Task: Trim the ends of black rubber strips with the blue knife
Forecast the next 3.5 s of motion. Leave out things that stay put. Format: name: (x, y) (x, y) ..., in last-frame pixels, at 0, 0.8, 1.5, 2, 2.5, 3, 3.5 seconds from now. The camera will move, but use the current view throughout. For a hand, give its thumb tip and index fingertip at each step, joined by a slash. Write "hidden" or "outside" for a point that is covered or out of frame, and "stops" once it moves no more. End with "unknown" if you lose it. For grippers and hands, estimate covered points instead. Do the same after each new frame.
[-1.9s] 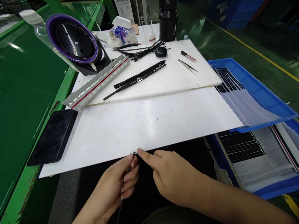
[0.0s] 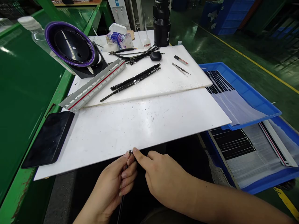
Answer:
black rubber strip: (123, 190) (117, 192) (117, 189) (117, 190) (117, 193) (122, 188) (127, 181)
left hand: (131, 151)/(130, 165) (129, 153)/(125, 166) (132, 151)/(127, 167) (132, 150)/(128, 166) (131, 152)/(127, 167) (130, 158)/(141, 159) (136, 157)/(142, 168)
right hand: (148, 170)/(133, 149) (152, 167)/(134, 148) (152, 167)/(134, 149) (152, 167)/(135, 149) (154, 167)/(136, 149) (168, 123)/(154, 112) (149, 156)/(132, 157)

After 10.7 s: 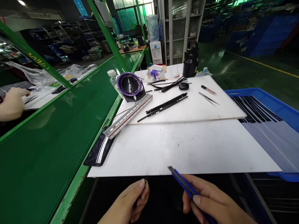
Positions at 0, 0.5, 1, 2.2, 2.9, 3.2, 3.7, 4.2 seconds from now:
blue utility knife: (188, 188) (167, 181) (166, 179) (165, 175) (168, 178) (165, 177) (164, 177) (196, 141)
black rubber strip: (139, 198) (148, 199) (152, 198) (151, 200) (151, 204) (150, 201) (150, 201) (150, 206)
left hand: (144, 178)/(145, 199) (154, 179)/(157, 193) (158, 174)/(161, 190) (160, 173)/(159, 188) (159, 175)/(164, 186) (160, 173)/(161, 186) (159, 174)/(161, 187) (157, 182)/(166, 192)
right hand: (193, 192)/(176, 183) (180, 200)/(165, 176) (185, 204)/(166, 178) (184, 198)/(166, 175) (187, 202)/(168, 177) (186, 201)/(167, 177) (186, 200)/(167, 176) (200, 150)/(189, 141)

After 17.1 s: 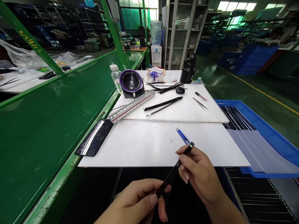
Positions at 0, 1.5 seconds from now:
left hand: (158, 190)/(165, 188) (157, 173)/(169, 185)

